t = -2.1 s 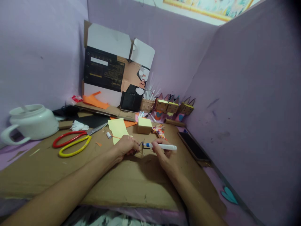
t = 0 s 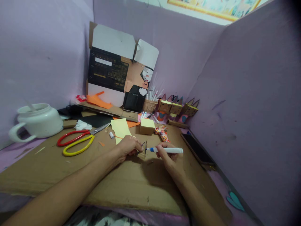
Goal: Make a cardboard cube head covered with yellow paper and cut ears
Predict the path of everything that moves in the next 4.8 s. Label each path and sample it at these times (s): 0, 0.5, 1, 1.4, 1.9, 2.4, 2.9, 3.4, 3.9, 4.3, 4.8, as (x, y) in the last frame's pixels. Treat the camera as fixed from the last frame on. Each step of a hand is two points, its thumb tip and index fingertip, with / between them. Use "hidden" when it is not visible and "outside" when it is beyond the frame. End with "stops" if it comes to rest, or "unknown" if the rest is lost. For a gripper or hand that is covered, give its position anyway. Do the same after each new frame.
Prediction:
right hand: (158, 146)/(156, 150) (157, 146)/(155, 151) (157, 147)/(156, 152) (155, 149)/(155, 155) (157, 148)/(157, 155) (156, 148)/(155, 152) (154, 151)/(154, 157) (157, 149)/(156, 155) (156, 149)/(155, 154) (158, 147)/(157, 152) (156, 147)/(154, 147)

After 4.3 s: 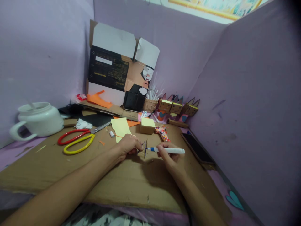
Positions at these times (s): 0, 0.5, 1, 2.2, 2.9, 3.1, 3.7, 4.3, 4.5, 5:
white marker with blue band: (167, 150) (164, 149) (165, 151) (169, 151) (159, 146) (163, 145) (165, 146) (166, 145) (173, 142) (175, 142)
cardboard triangle ear: (143, 148) (144, 149) (144, 149) (143, 148) (146, 148) (146, 149) (146, 149) (152, 149) (155, 144) (154, 143)
left hand: (143, 148)/(142, 147) (144, 149)/(143, 148) (144, 148)/(142, 148) (143, 148)/(142, 147) (147, 148)/(146, 147) (145, 148)/(144, 147) (146, 149)/(144, 147) (151, 151)/(152, 148) (153, 149)/(153, 147) (151, 146)/(149, 148)
right hand: (159, 146)/(157, 151) (156, 147)/(154, 146) (156, 147)/(154, 150) (160, 147)/(158, 150) (148, 151)/(151, 142) (154, 144)/(155, 138) (155, 145)/(157, 139) (154, 146)/(160, 138) (162, 141)/(169, 136) (167, 137)/(169, 133)

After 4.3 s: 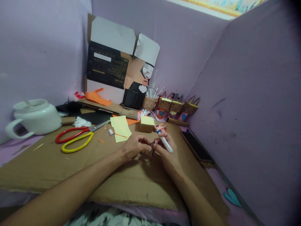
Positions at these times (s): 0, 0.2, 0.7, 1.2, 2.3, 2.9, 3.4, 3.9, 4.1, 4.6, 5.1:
white marker with blue band: (165, 143) (172, 140) (174, 141) (172, 153) (166, 153) (167, 153) (169, 151) (171, 150) (172, 150) (175, 148) (181, 148)
cardboard triangle ear: (151, 148) (154, 143) (153, 141) (150, 142) stops
right hand: (154, 144)/(159, 137) (162, 139)/(169, 134) (167, 135)/(169, 132) (162, 148)/(163, 147) (158, 150)/(157, 150) (159, 149)/(158, 150) (162, 147)/(160, 149) (163, 145)/(162, 148) (164, 145)/(163, 147) (168, 142)/(166, 146) (174, 140)/(171, 141)

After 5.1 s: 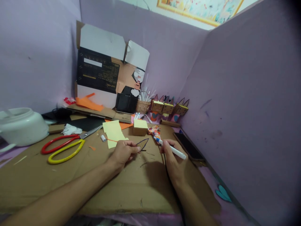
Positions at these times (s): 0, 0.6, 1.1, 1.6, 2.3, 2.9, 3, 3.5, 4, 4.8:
white marker with blue band: (172, 149) (149, 135) (147, 137) (146, 144) (151, 140) (151, 140) (151, 141) (154, 138) (152, 141) (160, 145)
cardboard triangle ear: (142, 144) (138, 139) (134, 141) (116, 136) stops
cardboard triangle ear: (143, 149) (143, 149) (143, 149) (141, 145) (139, 138) (136, 144) (135, 144) (141, 138) (136, 142) (135, 146)
left hand: (142, 148)/(138, 150) (137, 144)/(136, 145) (133, 144)/(132, 145) (115, 137)/(113, 138) (137, 144)/(136, 146) (134, 147)/(131, 147) (135, 147)/(132, 148) (109, 124)/(108, 125) (138, 148)/(135, 149) (136, 149)/(132, 152)
right hand: (165, 142)/(162, 143) (141, 138)/(145, 131) (140, 138)/(143, 132) (141, 148)/(143, 140) (140, 142)/(147, 137) (140, 141)/(147, 136) (140, 142)/(147, 137) (143, 140)/(151, 135) (140, 142)/(148, 137) (156, 141)/(152, 143)

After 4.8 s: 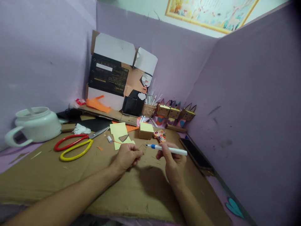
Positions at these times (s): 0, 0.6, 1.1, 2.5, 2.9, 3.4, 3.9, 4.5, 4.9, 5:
white marker with blue band: (168, 149) (161, 153) (162, 152) (168, 148) (166, 148) (162, 151) (160, 153) (165, 149) (170, 146) (172, 147)
right hand: (164, 145)/(160, 147) (155, 150)/(152, 154) (156, 149)/(153, 152) (162, 144)/(159, 146) (160, 145)/(157, 146) (156, 148)/(154, 150) (154, 150)/(150, 155) (160, 145)/(157, 147) (165, 141)/(162, 143) (166, 141)/(163, 143)

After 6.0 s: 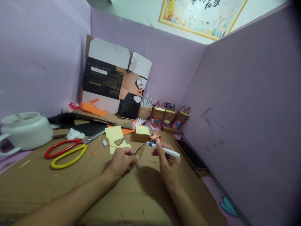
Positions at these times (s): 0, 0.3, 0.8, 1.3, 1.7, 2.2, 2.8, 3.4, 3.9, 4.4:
white marker with blue band: (164, 149) (164, 150) (165, 150) (156, 154) (163, 150) (158, 153) (162, 150) (164, 150) (164, 149) (158, 153)
right hand: (158, 146)/(156, 146) (158, 146)/(155, 148) (160, 146)/(157, 146) (150, 152)/(147, 155) (157, 146)/(155, 146) (153, 150)/(149, 153) (158, 145)/(155, 147) (159, 144)/(156, 146) (159, 144)/(157, 145) (154, 149)/(151, 152)

